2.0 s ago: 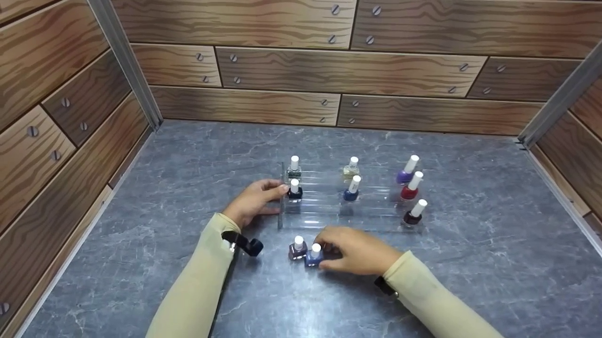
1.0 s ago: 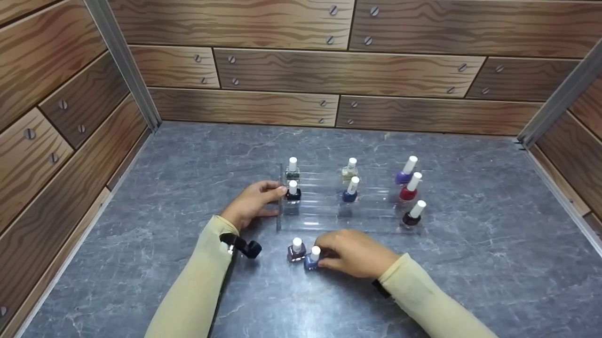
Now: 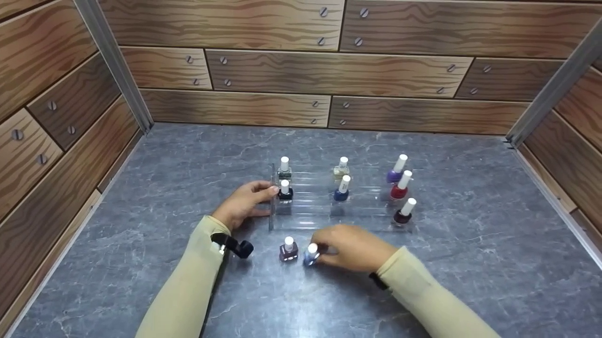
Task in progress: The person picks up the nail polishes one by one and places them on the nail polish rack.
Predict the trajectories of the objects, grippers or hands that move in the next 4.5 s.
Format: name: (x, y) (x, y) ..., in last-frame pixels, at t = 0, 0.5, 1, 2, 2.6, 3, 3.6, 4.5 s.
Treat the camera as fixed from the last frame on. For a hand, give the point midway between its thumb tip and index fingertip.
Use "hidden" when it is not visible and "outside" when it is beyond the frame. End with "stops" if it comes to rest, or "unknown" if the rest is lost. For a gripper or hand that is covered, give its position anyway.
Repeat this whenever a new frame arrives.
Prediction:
light blue nail polish bottle: (310, 254) (364, 181) (370, 175) (366, 185) (359, 194) (351, 202) (341, 213) (339, 215)
right hand: (324, 257) (370, 191) (375, 183) (373, 193) (367, 202) (358, 210) (349, 216) (347, 217)

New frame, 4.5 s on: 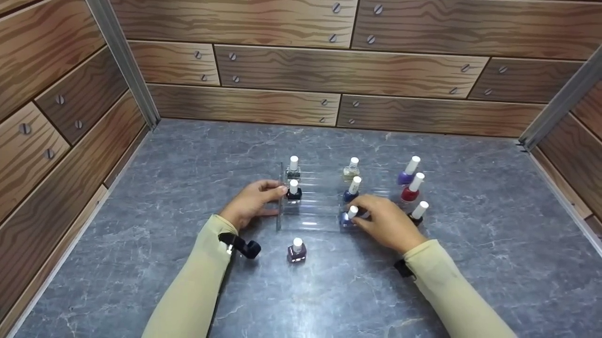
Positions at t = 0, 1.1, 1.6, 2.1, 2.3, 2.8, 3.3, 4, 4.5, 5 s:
dark plum nail polish bottle: (297, 251) (297, 251) (297, 251) (297, 251) (297, 251) (295, 251) (291, 243) (315, 203) (327, 192) (333, 184)
left hand: (295, 192) (294, 192) (293, 189) (293, 179) stops
right hand: (356, 219) (385, 209) (386, 208) (339, 228) (315, 242) (307, 255) (303, 248) (323, 211) (336, 201) (341, 192)

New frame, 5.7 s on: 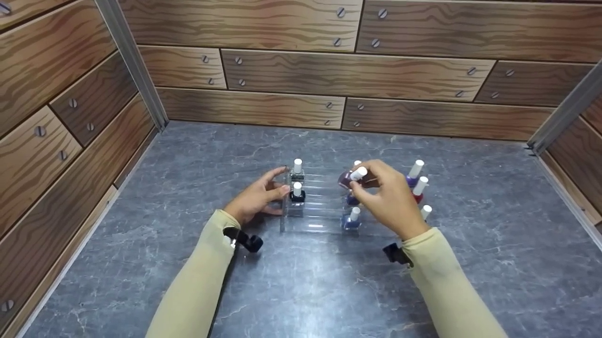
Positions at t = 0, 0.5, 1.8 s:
dark plum nail polish bottle: (351, 178) (352, 179) (301, 212)
right hand: (358, 185) (361, 186) (311, 214)

